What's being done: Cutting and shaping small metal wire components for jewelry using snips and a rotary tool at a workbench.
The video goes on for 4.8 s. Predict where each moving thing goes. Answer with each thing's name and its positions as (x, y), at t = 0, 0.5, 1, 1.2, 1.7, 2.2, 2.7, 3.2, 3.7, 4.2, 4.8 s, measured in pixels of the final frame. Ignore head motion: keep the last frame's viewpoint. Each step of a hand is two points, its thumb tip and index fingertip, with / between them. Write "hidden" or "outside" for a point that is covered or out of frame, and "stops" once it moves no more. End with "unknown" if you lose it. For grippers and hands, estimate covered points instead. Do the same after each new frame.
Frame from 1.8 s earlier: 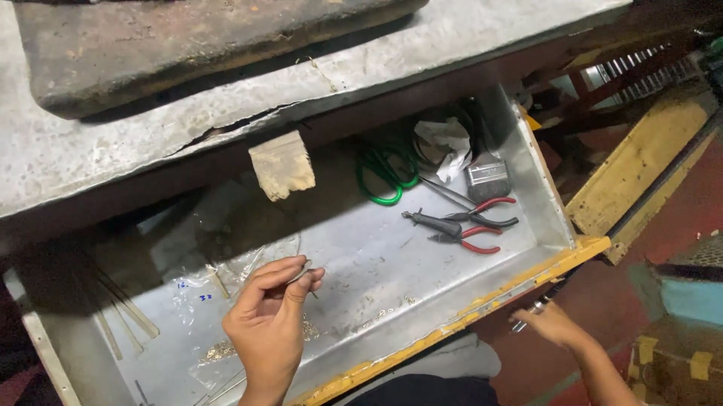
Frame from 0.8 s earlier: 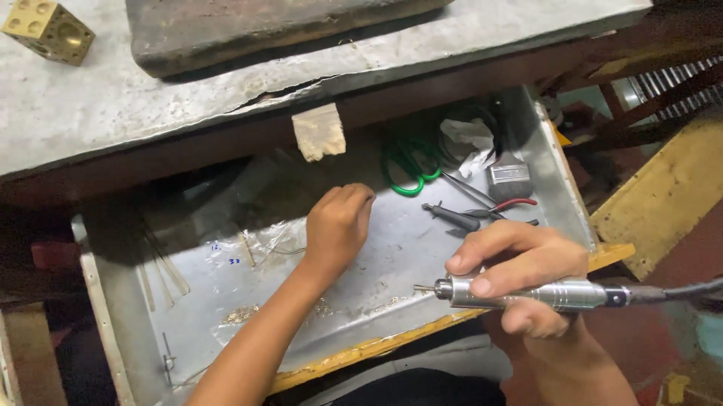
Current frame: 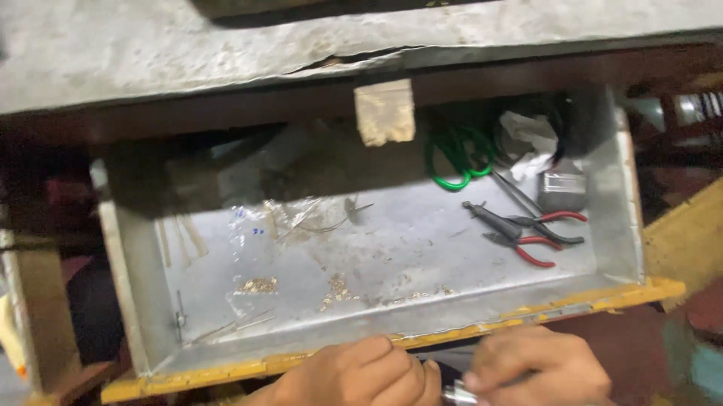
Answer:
silver rotary tool handpiece: (463, 394) (577, 371) (546, 318) (554, 314) (554, 320) (560, 328) (537, 288) (516, 197) (496, 251) (478, 271) (485, 261)
cutting disc on mandrel: (352, 210) (352, 210) (416, 249) (421, 265) (419, 260) (421, 265) (430, 222) (392, 161) (371, 249) (366, 260) (400, 268)
black-handled chuck key: (494, 221) (494, 221) (494, 221) (494, 221) (494, 221) (494, 221) (494, 221) (555, 231) (689, 253) (639, 187) (576, 278)
left hand: (437, 367)/(409, 382) (342, 231)/(317, 206) (412, 263)/(411, 239) (414, 267)/(416, 251) (412, 260)/(413, 247) (416, 260)/(414, 249) (503, 294)/(441, 199) (499, 231)/(441, 103) (490, 291)/(426, 212) (497, 324)/(405, 257) (488, 306)/(416, 255)
right hand: outside/(482, 397) (566, 366)/(544, 351) (537, 324)/(507, 294) (546, 319)/(516, 291) (548, 327)/(519, 296) (555, 333)/(524, 302) (552, 353)/(505, 229) (481, 211)/(478, 198) (672, 322)/(711, 240) (568, 249)/(596, 195) (565, 358)/(572, 351)

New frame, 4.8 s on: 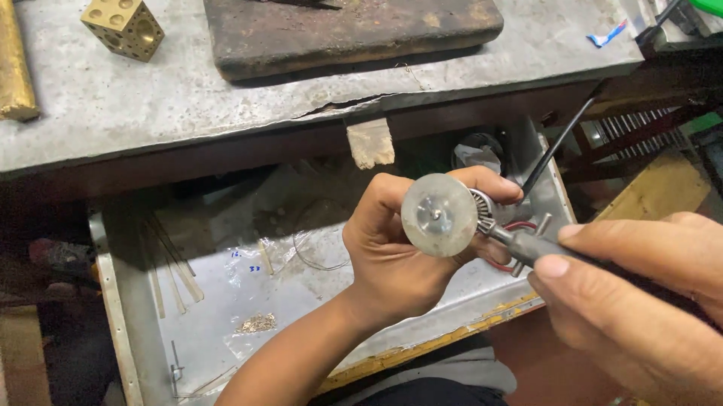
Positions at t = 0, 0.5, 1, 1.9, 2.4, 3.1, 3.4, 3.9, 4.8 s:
silver rotary tool handpiece: (486, 210) (490, 201) (500, 205) (514, 217) (517, 214) (520, 210) (524, 215) (559, 283) (605, 373)
cutting disc on mandrel: (438, 214) (437, 205) (451, 208) (469, 215) (472, 222) (474, 221) (489, 223) (501, 260) (508, 390)
black-handled chuck key: (542, 248) (553, 242) (553, 253) (555, 239) (562, 244) (537, 243) (545, 248) (543, 260) (541, 273)
left hand: (493, 241)/(440, 215) (470, 220)/(405, 205) (478, 222)/(442, 211) (480, 221)/(460, 216) (486, 226)/(461, 216) (451, 220)/(479, 198) (449, 227)/(487, 207) (541, 253)/(521, 192) (426, 204)/(438, 206)
right hand: (548, 282)/(550, 263) (526, 277)/(570, 243) (578, 233)/(615, 313) (595, 271)/(578, 198) (615, 271)/(593, 203) (541, 269)/(536, 239) (537, 275)/(555, 246) (518, 266)/(513, 248) (581, 374)/(558, 372)

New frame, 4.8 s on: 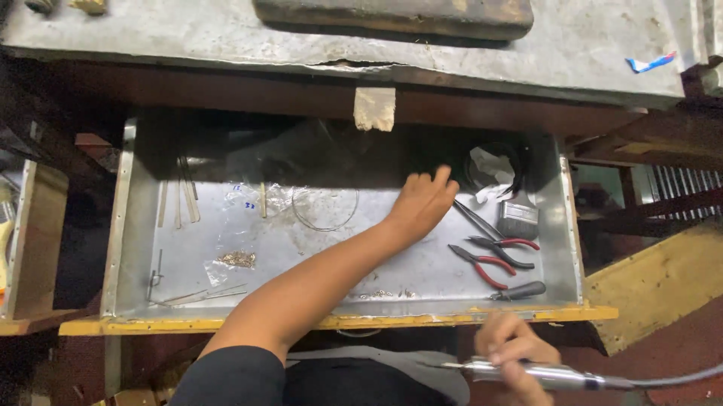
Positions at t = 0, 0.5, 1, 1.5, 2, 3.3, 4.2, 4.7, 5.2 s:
silver rotary tool handpiece: (531, 376) (529, 360) (552, 347) (533, 279) (510, 201) (439, 181) (490, 186) (477, 155) (482, 158)
cutting disc on mandrel: (434, 365) (505, 359) (503, 346) (482, 278) (457, 196) hidden (426, 165) (418, 142) (426, 153)
green-handled snips: (435, 161) (284, 238) (161, 356) (162, 258) (177, 156) (332, 130) (335, 111) (334, 119) (333, 120)
metal-lined drawer with yellow front: (345, 220) (345, 220) (368, 222) (359, 172) (356, 147) (351, 138) stops
left hand: (428, 195)/(439, 200) (243, 261)/(254, 236) (112, 353)/(140, 342) (111, 250)/(141, 241) (137, 130)/(145, 149) (332, 146)/(331, 121) (357, 114)/(340, 111) (362, 125)/(333, 119) (338, 117)/(341, 118)
right hand: (508, 369)/(488, 363) (532, 334)/(525, 326) (537, 322)/(538, 325) (521, 253)/(515, 254) (501, 177)/(488, 180) (397, 159)/(389, 165) (452, 190)/(466, 175) (449, 156)/(455, 145) (453, 165)/(462, 149)

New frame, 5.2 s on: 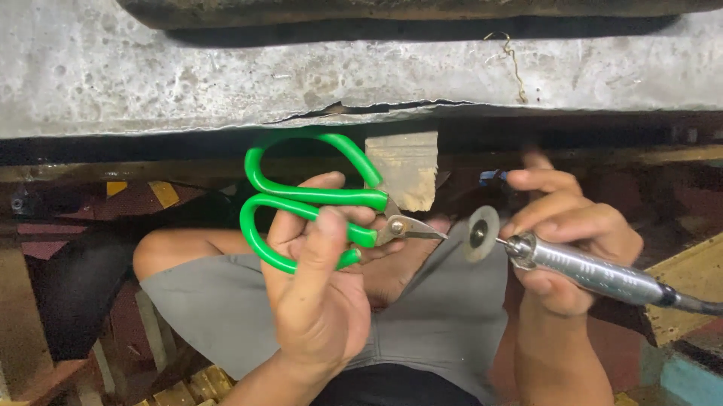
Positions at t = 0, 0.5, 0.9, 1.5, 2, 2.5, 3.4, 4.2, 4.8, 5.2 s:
silver rotary tool handpiece: (585, 270) (604, 294) (585, 269) (579, 237) (579, 236) (581, 231) (578, 230) (572, 232) stops
cutting disc on mandrel: (480, 233) (462, 244) (467, 232) (454, 220) (454, 224) (457, 221) (453, 224) stops
left hand: (332, 216)/(340, 180) (340, 215)/(333, 185) (340, 220)/(338, 185) (339, 215)/(343, 178) (339, 229)/(328, 170) (291, 201)/(339, 173) (323, 210)/(336, 178) stops
right hand: (531, 273)/(546, 235) (535, 287)/(527, 253) (526, 269)/(537, 237) (518, 245)/(522, 206) (517, 247)/(519, 208) (522, 241)/(522, 203) (519, 244)/(515, 205) (511, 246)/(509, 205) stops

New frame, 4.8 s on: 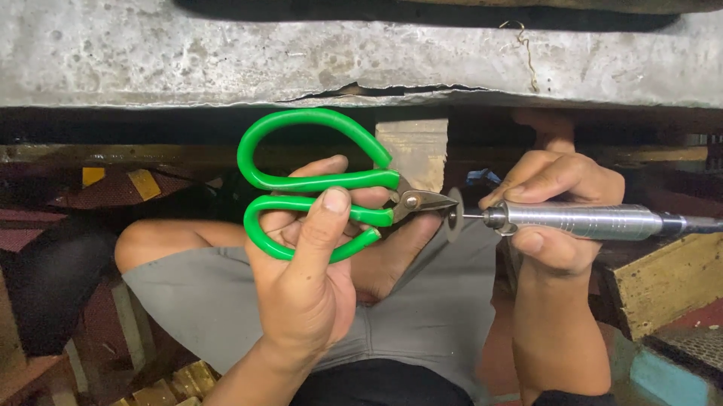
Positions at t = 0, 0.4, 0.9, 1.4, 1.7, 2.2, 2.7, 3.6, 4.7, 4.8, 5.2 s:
silver rotary tool handpiece: (576, 221) (576, 221) (581, 219) (573, 220) (574, 219) (572, 258) (534, 304) (542, 309) (528, 302) (526, 302) (522, 297)
cutting disc on mandrel: (454, 214) (454, 215) (462, 214) (454, 213) (455, 213) (455, 220) (426, 239) (432, 246) (416, 246) (415, 245) (420, 236)
green-handled snips: (327, 189) (327, 189) (327, 189) (327, 188) (327, 187) (320, 211) (361, 282) (378, 301) (374, 307) (372, 305) (363, 299)
left hand: (341, 196)/(346, 166) (341, 196)/(346, 166) (341, 193)/(346, 163) (341, 193)/(346, 166) (339, 192)/(347, 164) (328, 224)/(331, 181) (367, 298)/(361, 262) (386, 304)/(371, 295) (373, 293)/(347, 284) (368, 288)/(345, 269) (359, 278)/(329, 265)
right hand: (517, 234)/(512, 196) (518, 235)/(514, 196) (527, 233)/(525, 195) (517, 236)/(517, 196) (518, 233)/(517, 196) (511, 251)/(516, 240) (471, 305)/(455, 274) (466, 294)/(461, 279) (458, 296)/(460, 278) (457, 298)/(454, 273) (458, 292)/(453, 265)

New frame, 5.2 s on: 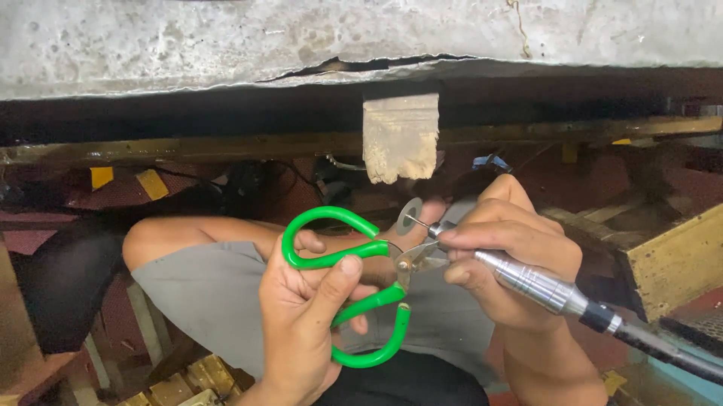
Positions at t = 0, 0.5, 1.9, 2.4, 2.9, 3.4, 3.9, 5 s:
silver rotary tool handpiece: (514, 273) (515, 253) (487, 252) (479, 252) (505, 240) (483, 252) (505, 248) (524, 266)
cutting disc on mandrel: (409, 215) (413, 217) hidden hidden hidden hidden (407, 249) (404, 236)
green-handled snips: (355, 282) (373, 305) (334, 284) (330, 273) (370, 275) (387, 282) (330, 260) (310, 275)
left hand: (352, 262)/(322, 251) (379, 291)/(360, 229) (219, 256)/(248, 250) (184, 256)/(238, 242) (283, 256)/(298, 234) (405, 309)/(400, 282) (349, 265)/(352, 242) (335, 239)/(331, 234)
right hand: (447, 270)/(444, 243) (457, 244)/(437, 231) (440, 242)/(438, 258) (435, 237)/(435, 256) (462, 221)/(458, 248) (429, 238)/(426, 258) (481, 222)/(455, 227) (504, 245)/(474, 237)

